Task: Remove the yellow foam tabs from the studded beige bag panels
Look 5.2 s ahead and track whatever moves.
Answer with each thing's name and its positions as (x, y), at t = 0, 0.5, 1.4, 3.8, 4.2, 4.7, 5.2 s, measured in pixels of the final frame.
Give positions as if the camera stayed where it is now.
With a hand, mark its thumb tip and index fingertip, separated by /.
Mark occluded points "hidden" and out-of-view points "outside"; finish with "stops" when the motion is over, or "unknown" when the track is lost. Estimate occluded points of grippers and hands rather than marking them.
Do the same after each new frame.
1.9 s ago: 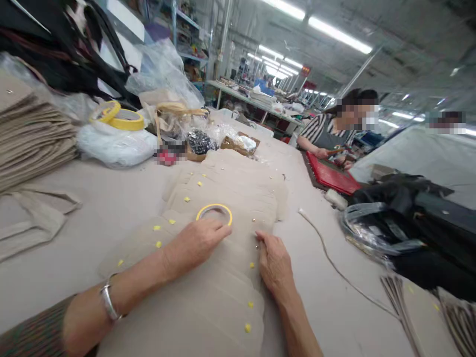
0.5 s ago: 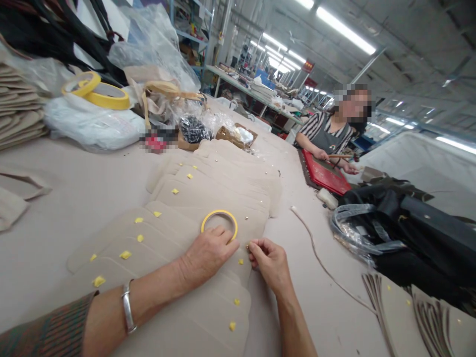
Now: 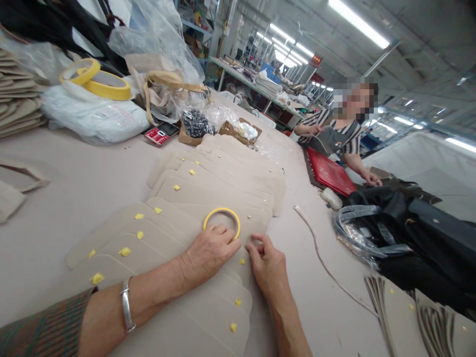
thin yellow tape roll: (222, 225) (221, 230) (230, 241) (210, 208) (222, 214) (222, 236) (228, 227)
left hand: (233, 248)/(231, 250) (230, 250)/(232, 253) (240, 263)/(252, 254) (214, 218)/(231, 218) (233, 233)/(234, 236) (232, 258)/(234, 262) (237, 244)/(252, 237)
right hand: (251, 245)/(250, 240) (252, 248)/(248, 251) (252, 264)/(242, 266) (264, 230)/(254, 222) (263, 237)/(259, 224) (257, 240)/(255, 229) (261, 241)/(255, 235)

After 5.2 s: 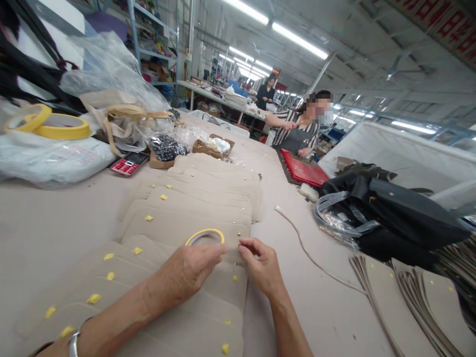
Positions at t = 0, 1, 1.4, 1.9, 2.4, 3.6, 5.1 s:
thin yellow tape roll: (205, 244) (204, 244) (204, 242) (205, 253) (206, 253) (207, 244) (208, 241)
left hand: (216, 259)/(230, 249) (220, 260)/(221, 269) (214, 258)/(218, 262) (214, 274)/(219, 280) (215, 275)/(219, 279) (222, 263)/(236, 241) (221, 260)/(221, 263)
right hand: (241, 250)/(236, 245) (231, 253)/(229, 261) (244, 251)/(242, 253) (237, 264)/(239, 272) (236, 271)/(234, 280) (235, 273)/(230, 277) (236, 244)/(236, 250)

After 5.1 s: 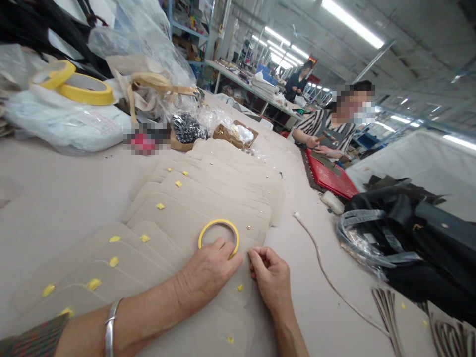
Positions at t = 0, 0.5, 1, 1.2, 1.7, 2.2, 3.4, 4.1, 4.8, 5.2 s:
thin yellow tape roll: (219, 239) (216, 238) (208, 213) (208, 212) (226, 240) (216, 244) (206, 237) (205, 238) (217, 250) (216, 239)
left hand: (231, 264)/(230, 267) (226, 260)/(229, 265) (219, 232)/(222, 234) (218, 233)/(223, 235) (239, 267)/(254, 248) (228, 274)/(229, 281) (216, 260)/(218, 264) (216, 259)/(217, 263) (231, 279)/(245, 259) (227, 259)/(227, 270)
right hand: (251, 250)/(248, 255) (254, 258)/(250, 257) (248, 257)/(240, 257) (237, 282)/(232, 285) (251, 269)/(241, 264) (241, 270)/(238, 275) (241, 260)/(244, 245) (235, 267)/(232, 272) (242, 278)/(231, 277) (243, 263)/(238, 265)

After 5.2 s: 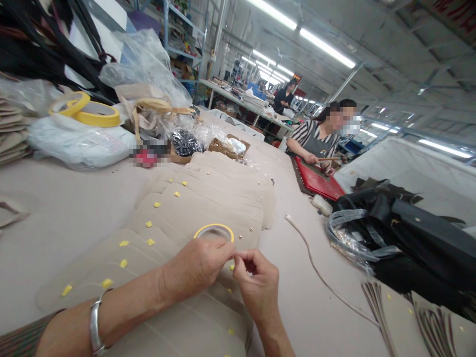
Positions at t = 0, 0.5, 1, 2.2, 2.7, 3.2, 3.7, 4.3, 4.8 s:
thin yellow tape roll: (214, 239) (215, 234) (210, 220) (220, 238) (220, 240) (222, 239) (216, 230) (214, 240) (213, 239)
small yellow tab: hidden (240, 238) (241, 239) (234, 262) (234, 262) (234, 262) (234, 262) hidden hidden
small yellow tab: hidden hidden hidden hidden hidden hidden (247, 246) (232, 257) (234, 264)
left hand: (224, 255)/(224, 266) (225, 256)/(224, 260) (221, 238)/(223, 240) (232, 257)/(244, 240) (230, 258)/(232, 263) (235, 253)/(232, 262) (224, 249)/(226, 253) (221, 258)/(225, 263) (220, 257)/(224, 263)
right hand: (239, 258)/(234, 261) (243, 236)/(241, 241) (244, 238)/(246, 234) (245, 258)/(238, 249) (243, 261)/(235, 261) (241, 251)/(238, 253) (247, 247)/(244, 250) (239, 264)/(237, 271) (246, 268)/(243, 272)

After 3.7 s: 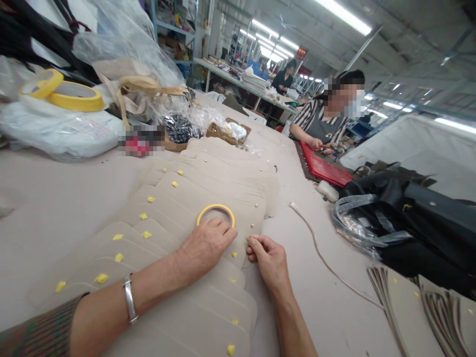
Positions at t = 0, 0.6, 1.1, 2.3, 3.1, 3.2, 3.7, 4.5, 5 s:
thin yellow tape roll: (216, 220) (214, 230) (214, 230) (226, 234) (221, 225) (221, 225) (220, 225) (221, 211) (229, 228)
small yellow tab: (248, 239) (232, 252) (233, 260) (233, 260) (233, 260) (233, 260) (233, 260) (233, 260) hidden
left hand: (225, 240)/(227, 244) (222, 249)/(226, 254) (221, 248)/(225, 253) (235, 254)/(237, 259) (233, 245)/(233, 248) (232, 247)/(232, 249) (231, 246)/(231, 250) (232, 228)/(236, 228) (240, 250)/(248, 245)
right hand: (250, 237)/(246, 240) (242, 254)/(239, 261) (249, 258)/(246, 262) (249, 257)/(241, 259) (251, 235)/(250, 240) (250, 235)/(248, 241) (254, 238)/(254, 237) (250, 246)/(245, 243) (250, 250)/(242, 249)

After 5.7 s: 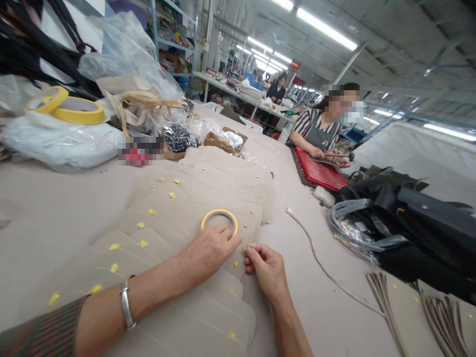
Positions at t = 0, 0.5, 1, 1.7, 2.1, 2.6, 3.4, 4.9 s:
thin yellow tape roll: (219, 225) (214, 228) (214, 229) (220, 235) (217, 238) (212, 229) (206, 209) (214, 233)
small yellow tab: (245, 249) (235, 250) (229, 263) stops
left hand: (231, 244)/(232, 249) (225, 246)/(226, 251) (224, 247)/(225, 251) (232, 254)/(245, 235) (227, 253)/(228, 260) (225, 249)/(224, 253) (217, 228)/(219, 229) (222, 247)/(226, 256)
right hand: (249, 245)/(246, 250) (242, 255)/(240, 261) (245, 259)/(241, 264) (247, 255)/(243, 244) (243, 259)/(235, 260) (243, 239)/(242, 242) (243, 241)/(241, 241) (240, 236)/(239, 242)

